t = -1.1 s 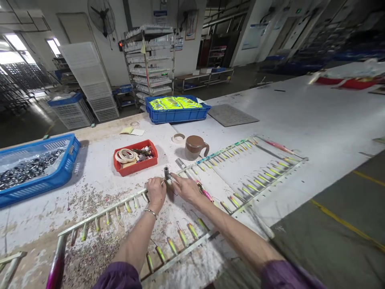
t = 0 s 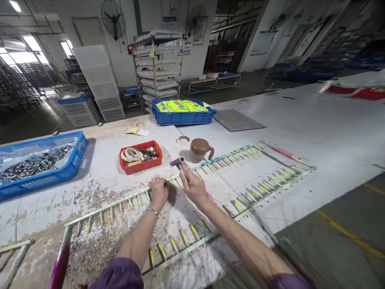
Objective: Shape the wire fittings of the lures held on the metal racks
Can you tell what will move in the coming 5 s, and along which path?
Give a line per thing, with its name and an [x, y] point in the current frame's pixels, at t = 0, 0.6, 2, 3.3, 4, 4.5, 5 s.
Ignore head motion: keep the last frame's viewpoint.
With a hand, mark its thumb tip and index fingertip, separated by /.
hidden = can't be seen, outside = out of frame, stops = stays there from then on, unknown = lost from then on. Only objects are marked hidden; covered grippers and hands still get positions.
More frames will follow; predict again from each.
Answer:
small metal hammer: [179, 164] [176, 165] [173, 175] [177, 168] [180, 165] [177, 168] [174, 175]

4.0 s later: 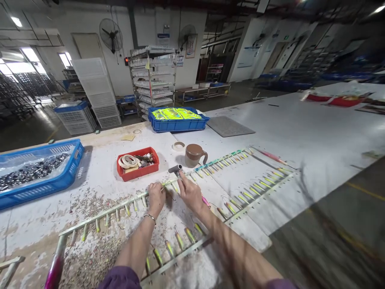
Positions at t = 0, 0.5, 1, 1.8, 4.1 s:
small metal hammer: [176, 170] [174, 174] [171, 181] [178, 172] [171, 174]
left hand: [160, 190]/[163, 192] [160, 190]/[163, 191] [160, 190]/[163, 192] [160, 190]/[163, 191] [161, 181]/[161, 185]

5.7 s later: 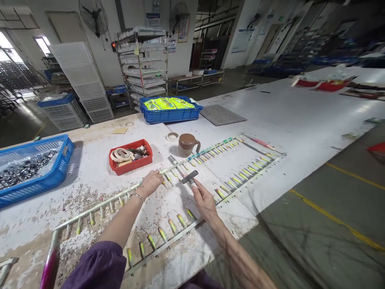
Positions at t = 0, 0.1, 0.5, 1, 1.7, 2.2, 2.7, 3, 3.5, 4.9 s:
small metal hammer: hidden [190, 177] [175, 162] [169, 164] [171, 157] [168, 165] [172, 156] [172, 157] [167, 167] [173, 160]
left hand: [161, 183]/[162, 186] [162, 180]/[164, 181] [161, 176]/[164, 174] stops

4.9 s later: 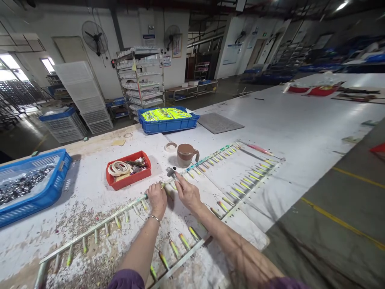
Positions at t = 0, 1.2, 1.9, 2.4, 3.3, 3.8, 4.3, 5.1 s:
small metal hammer: [173, 173] [169, 175] [195, 187] [195, 186] [172, 171] [174, 168] [171, 176] [172, 172]
left hand: [160, 189]/[162, 189] [160, 189]/[162, 191] [163, 193]/[171, 192] [167, 186]/[169, 186] [165, 184]/[168, 186] [165, 184]/[168, 186] stops
right hand: [176, 183]/[174, 173] [173, 185]/[170, 177] [200, 194]/[198, 188] [199, 193]/[197, 187] [177, 178]/[175, 171] [179, 177]/[176, 170] [177, 181]/[175, 175] [177, 180]/[175, 173]

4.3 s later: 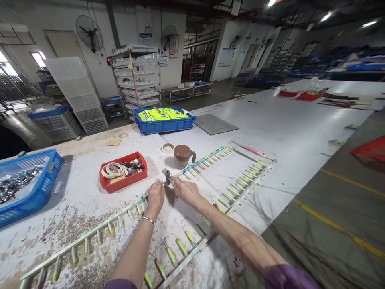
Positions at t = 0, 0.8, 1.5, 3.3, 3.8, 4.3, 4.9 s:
small metal hammer: [168, 177] [169, 173] [168, 179] [174, 181] [180, 181] [186, 181] [170, 168]
left hand: [161, 187]/[164, 190] [160, 187]/[164, 191] [160, 187]/[163, 191] [160, 190]/[164, 193] [169, 193]/[171, 197] [167, 183]/[170, 186] [164, 185]/[165, 187]
right hand: [174, 183]/[172, 177] [174, 182]/[172, 174] [173, 184]/[171, 177] [180, 189]/[177, 182] unknown

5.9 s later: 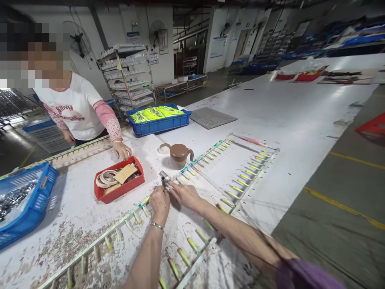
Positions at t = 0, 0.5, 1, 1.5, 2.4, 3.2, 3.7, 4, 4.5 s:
small metal hammer: [164, 182] [166, 173] [167, 174] [168, 183] [187, 184] [168, 179] [167, 181] [167, 181] [167, 173]
left hand: [162, 191]/[164, 192] [163, 191]/[164, 192] [163, 191]/[164, 192] [162, 193]/[165, 193] [171, 189]/[172, 189] [163, 193]/[165, 192] stops
right hand: [171, 187]/[168, 179] [172, 184]/[168, 176] [173, 183]/[170, 175] [175, 185]/[172, 177] [192, 190]/[188, 184] [173, 184]/[171, 177] stops

